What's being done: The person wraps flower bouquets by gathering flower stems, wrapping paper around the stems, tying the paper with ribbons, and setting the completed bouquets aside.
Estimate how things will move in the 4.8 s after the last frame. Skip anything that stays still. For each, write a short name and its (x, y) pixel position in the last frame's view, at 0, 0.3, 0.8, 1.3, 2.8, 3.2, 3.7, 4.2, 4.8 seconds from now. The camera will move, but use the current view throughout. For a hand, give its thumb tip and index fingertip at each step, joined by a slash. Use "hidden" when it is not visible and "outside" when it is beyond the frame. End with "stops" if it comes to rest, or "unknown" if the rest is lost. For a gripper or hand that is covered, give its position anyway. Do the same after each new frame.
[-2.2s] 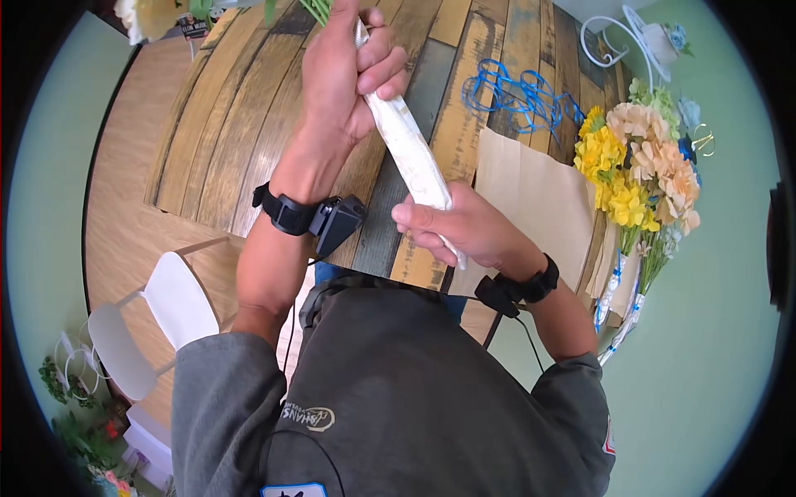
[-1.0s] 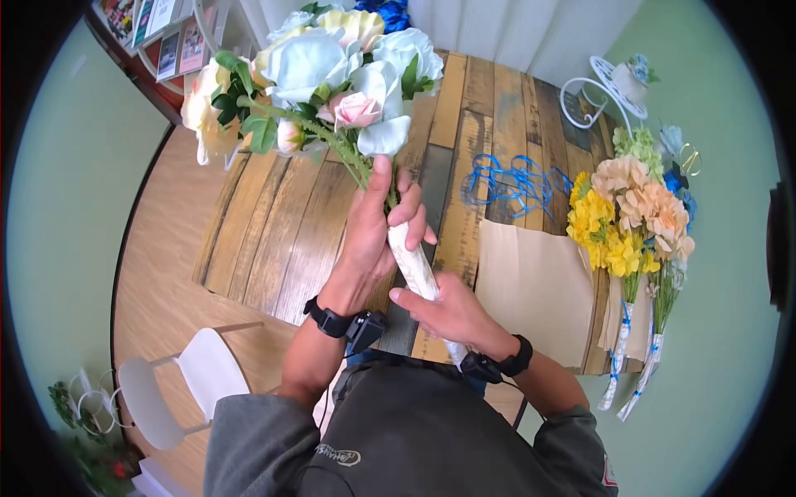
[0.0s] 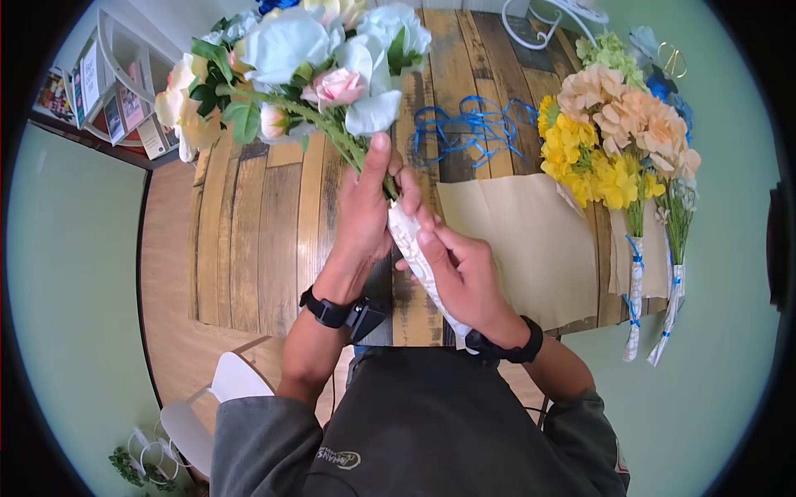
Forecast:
pastel rose bouquet with white paper wrap: (342, 137) (345, 136) (341, 133) (331, 133) (320, 153) (330, 151) (350, 151) (332, 161) (353, 164)
left hand: (372, 133)/(392, 173) (382, 133)/(394, 167) (383, 136)/(394, 171) (364, 139)/(380, 170) (371, 195)/(361, 230) (379, 190)/(363, 226) (396, 187)/(385, 216) (368, 192)/(384, 204) (370, 189)/(395, 213)
right hand: (422, 237)/(408, 230) (422, 226)/(417, 229) (417, 222)/(416, 212) (418, 278)/(427, 250) (388, 328)/(403, 332) (391, 323)/(398, 318) (395, 316)/(406, 324) (386, 320)/(400, 331) (375, 301)/(386, 308)

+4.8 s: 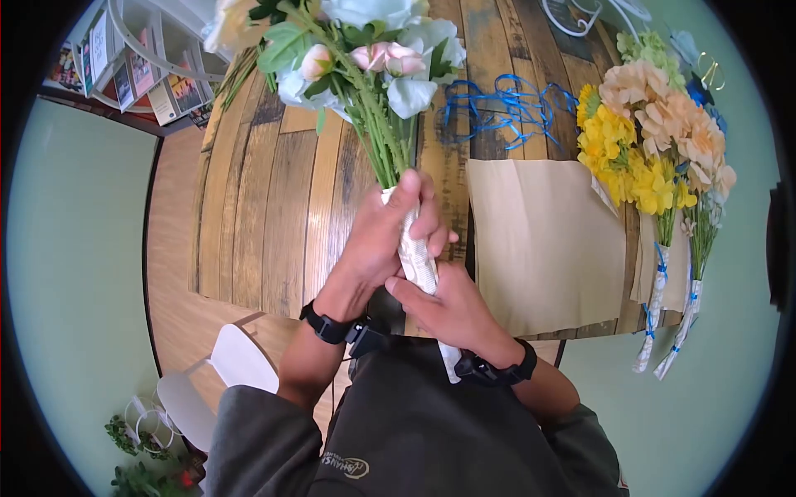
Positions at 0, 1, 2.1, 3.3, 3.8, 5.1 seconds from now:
pastel rose bouquet with white paper wrap: (379, 130) (340, 150) (310, 152) (315, 164) (297, 167) (246, 168)
left hand: (400, 160)/(425, 191) (378, 160)/(403, 194) (360, 161)/(375, 187) (360, 172)/(379, 203) (331, 155)/(338, 177) (297, 183)/(303, 228)
right hand: (392, 289)/(403, 296) (409, 262)/(404, 241) (397, 271)/(403, 232) (389, 264)/(386, 218) (398, 278)/(411, 231) (366, 321)/(376, 305)

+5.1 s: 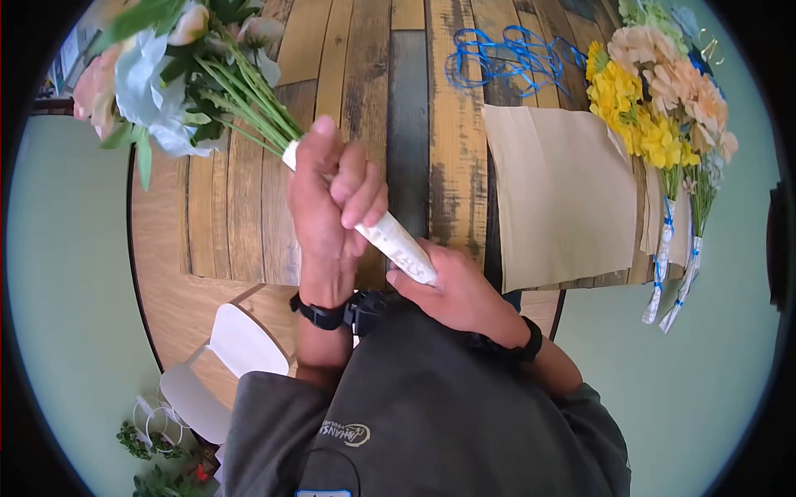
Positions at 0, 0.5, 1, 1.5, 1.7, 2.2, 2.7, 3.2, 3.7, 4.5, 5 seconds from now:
pastel rose bouquet with white paper wrap: (249, 109) (273, 84) (309, 64) (348, 58) (360, 47) (373, 43) (388, 53) (391, 7) (424, 10) (518, 34) (503, 32)
left hand: (317, 118)/(326, 171) (354, 106)/(363, 147) (406, 109)/(404, 160) (419, 94)/(417, 147) (428, 87)/(427, 135) (388, 76)/(432, 105) (420, 138)/(467, 149) (458, 118)/(453, 154) (456, 131)/(441, 168) (507, 155)/(497, 154) (525, 175)/(497, 156)
right hand: (394, 278)/(402, 260) (424, 281)/(434, 266) (410, 252)/(417, 230) (417, 235)/(421, 226) (420, 221)/(432, 234) (428, 215)/(446, 236) (434, 217)/(439, 222) (439, 229)/(436, 211) (499, 239)/(511, 186) (498, 160)/(515, 170) (487, 149)/(509, 160)

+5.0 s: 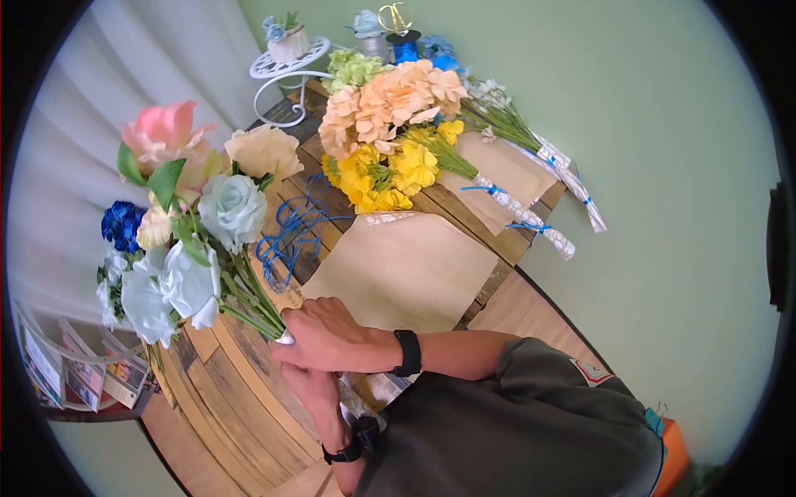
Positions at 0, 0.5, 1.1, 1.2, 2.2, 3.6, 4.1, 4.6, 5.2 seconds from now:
pastel rose bouquet with white paper wrap: (236, 283) (228, 294) (218, 295) (218, 294) (193, 304) (167, 311) (167, 308) (167, 307) (175, 309)
short blue ribbon piece: hidden hidden hidden hidden hidden (310, 244) (299, 229) (251, 220) (302, 245)
left hand: (313, 335)/(302, 334) (308, 337)/(307, 342) (303, 336)/(303, 340) (304, 337)/(301, 340) (288, 358)/(275, 347) (216, 335)/(225, 355) (219, 336)/(229, 358) stops
right hand: (280, 348)/(304, 333) (277, 344)/(292, 331) (277, 347)/(284, 332) (277, 349)/(284, 333) (243, 355)/(253, 338) (311, 241)/(326, 233) (303, 225)/(310, 224) (258, 214)/(270, 219) (315, 229)/(322, 231)

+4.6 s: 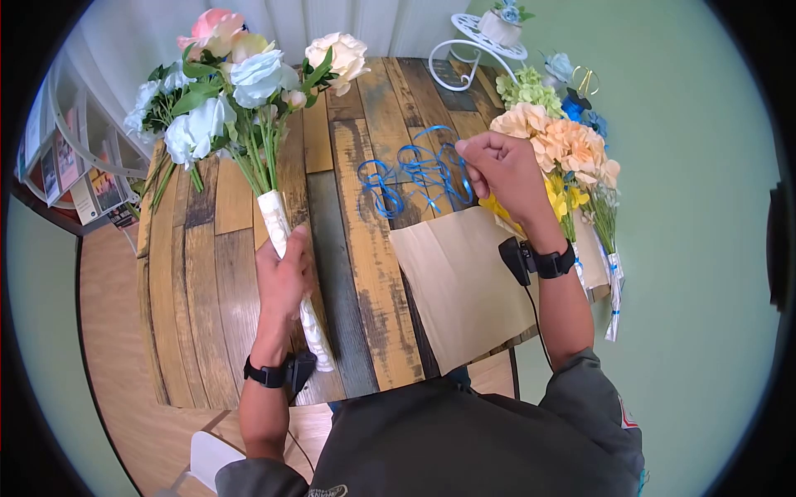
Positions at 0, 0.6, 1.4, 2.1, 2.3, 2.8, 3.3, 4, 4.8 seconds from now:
pastel rose bouquet with white paper wrap: (255, 152) (261, 160) (278, 152) (313, 157) (316, 158) (325, 153) (320, 153) (310, 152) (320, 154)
short blue ribbon piece: (445, 147) (433, 198) (416, 200) (362, 260) (361, 266) (376, 253) (373, 249) (393, 242) (356, 250)
left hand: (300, 225)/(295, 257) (301, 226)/(296, 256) (317, 233)/(311, 260) (350, 253)/(350, 253) (349, 251)/(347, 259) (344, 246)/(340, 253) (342, 243)/(335, 252) (333, 241)/(327, 247) (351, 252)/(350, 253)
right hand: (462, 150)/(463, 161) (461, 195)/(461, 200) (419, 213)/(423, 210) (371, 270)/(368, 269) (375, 273)/(373, 270) (401, 265)/(401, 262) (405, 258)/(403, 258) (403, 241)/(405, 241) (377, 254)/(377, 251)

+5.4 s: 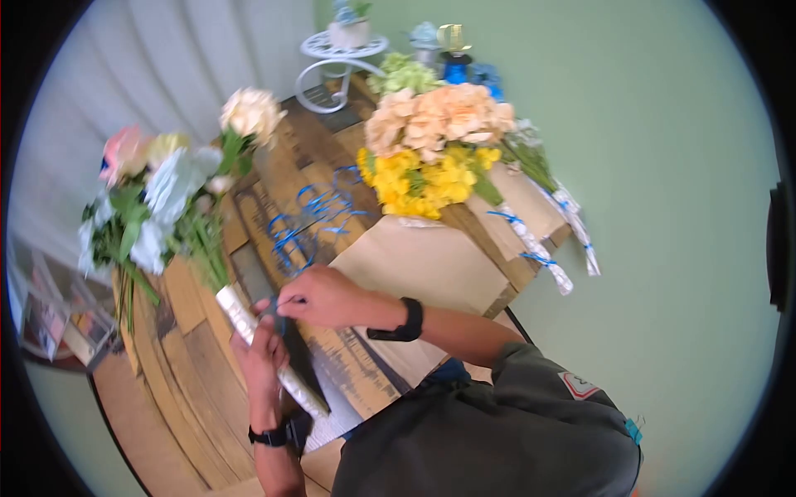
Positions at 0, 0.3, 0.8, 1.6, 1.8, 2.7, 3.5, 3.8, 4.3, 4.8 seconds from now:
pastel rose bouquet with white paper wrap: (205, 248) (204, 251) (207, 257) (205, 262) (205, 263) (207, 261) (203, 266) (209, 264) (200, 269) (191, 275)
short blue ribbon piece: (274, 313) (273, 316) (276, 317) (270, 315) (273, 311) (264, 321) (257, 316) (259, 322) (251, 327) (252, 323)
left hand: (266, 316)/(266, 305) (266, 318)/(264, 302) (268, 318)/(272, 312) (262, 318)/(268, 317) (263, 317)/(268, 316) (265, 317)/(270, 321) (262, 318)/(267, 322) (258, 321)/(265, 324) (246, 322)/(251, 325) (240, 320)/(246, 325)
right hand: (284, 313)/(288, 307) (282, 314)/(288, 311) (284, 315)/(289, 314) (287, 324)/(290, 319) (287, 327)/(290, 322) (284, 335)/(292, 330) (289, 331)/(278, 308) (283, 329)/(270, 312) (267, 330)/(258, 317) (268, 320)/(262, 312)

